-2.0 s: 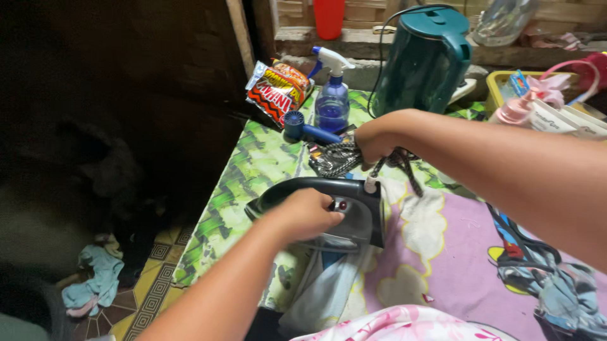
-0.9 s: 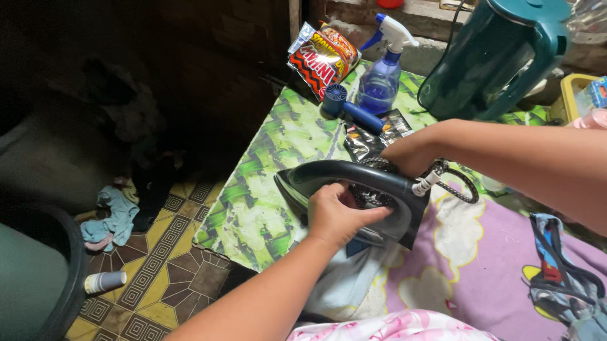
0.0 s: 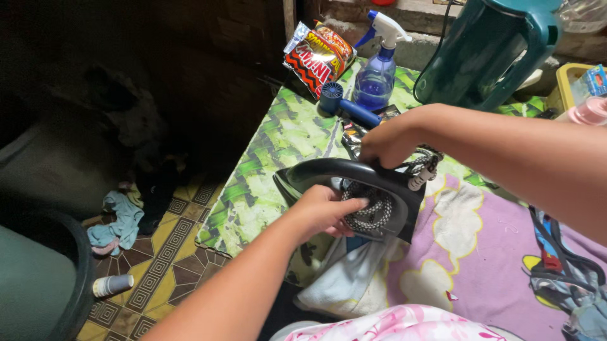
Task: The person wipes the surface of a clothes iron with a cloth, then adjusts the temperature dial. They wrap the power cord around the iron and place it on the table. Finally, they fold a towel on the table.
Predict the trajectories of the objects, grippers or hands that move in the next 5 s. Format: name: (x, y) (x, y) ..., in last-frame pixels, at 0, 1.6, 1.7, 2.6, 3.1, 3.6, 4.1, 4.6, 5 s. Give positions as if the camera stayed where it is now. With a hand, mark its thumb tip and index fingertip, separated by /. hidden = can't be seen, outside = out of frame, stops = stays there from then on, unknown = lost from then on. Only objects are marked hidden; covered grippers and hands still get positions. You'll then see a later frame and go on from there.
black clothes iron with cord: (356, 197) outside outside (586, 34) (572, 47) (551, 65) (554, 78) (559, 50) (531, 85)
teal electric kettle: (486, 55) (486, 55) (491, 27) (483, 27) (488, 25) (476, 42) (473, 49) (467, 61) (467, 61)
left hand: (360, 203)/(356, 213) (555, 63)/(522, 66) (549, 63)/(510, 55) (503, 67)/(489, 46) (501, 66)/(486, 69) (488, 71)/(491, 45) (492, 82)/(489, 50) (468, 101)/(451, 84) (440, 162)/(430, 134)
right hand: (389, 163)/(373, 173) outside unknown

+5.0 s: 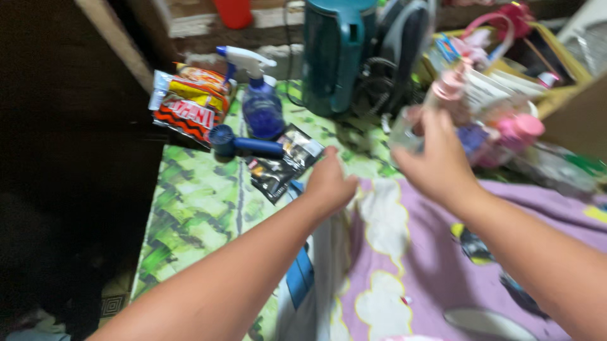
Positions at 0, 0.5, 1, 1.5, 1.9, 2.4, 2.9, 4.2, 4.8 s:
small blue-grey patterned cloth: (493, 260) (491, 247) (317, 185) (200, 227) (229, 224) (229, 224) (229, 224) (229, 224) hidden
purple cartoon-print towel: (432, 260) (432, 260) (432, 260) (432, 260) (432, 260) (524, 308) (501, 274) outside outside
left hand: (353, 176)/(333, 149) (326, 234)/(296, 205) (319, 200)/(307, 170) (287, 208)/(245, 187) (351, 236)/(321, 232) (423, 176)/(412, 176) (497, 272)/(493, 206) (531, 255)/(501, 160) (296, 288)/(232, 237)
right hand: (401, 147)/(414, 119) (480, 253)/(491, 232) (350, 175)/(340, 172) (412, 229)/(410, 230) (437, 251)/(439, 235) (491, 239)/(493, 223) (606, 227)/(604, 217) outside (484, 233)/(463, 227)

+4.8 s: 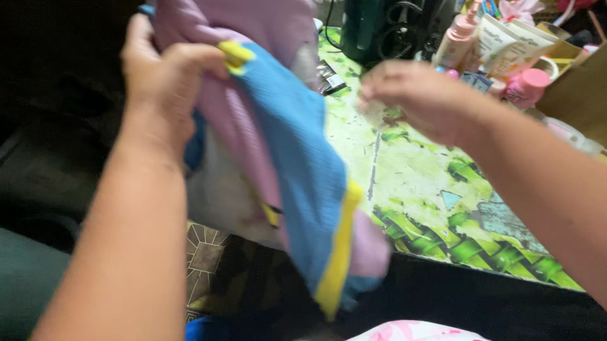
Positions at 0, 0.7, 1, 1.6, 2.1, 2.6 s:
purple cartoon-print towel: (275, 142) (263, 180) (258, 176) (279, 150) stops
green-handled scissors: hidden (526, 181) (532, 182) (556, 180) (564, 133) (545, 125)
left hand: (218, 68)/(188, 25) (266, 120)/(196, 96) (288, 114)/(231, 82) (393, 162)/(367, 118) (372, 163)/(348, 136) (239, 95)/(197, 75)
right hand: (362, 90)/(355, 91) (526, 192)/(542, 182) (537, 204)/(555, 182) (553, 183)/(564, 171) (550, 145)/(564, 124) (525, 133)/(553, 115)

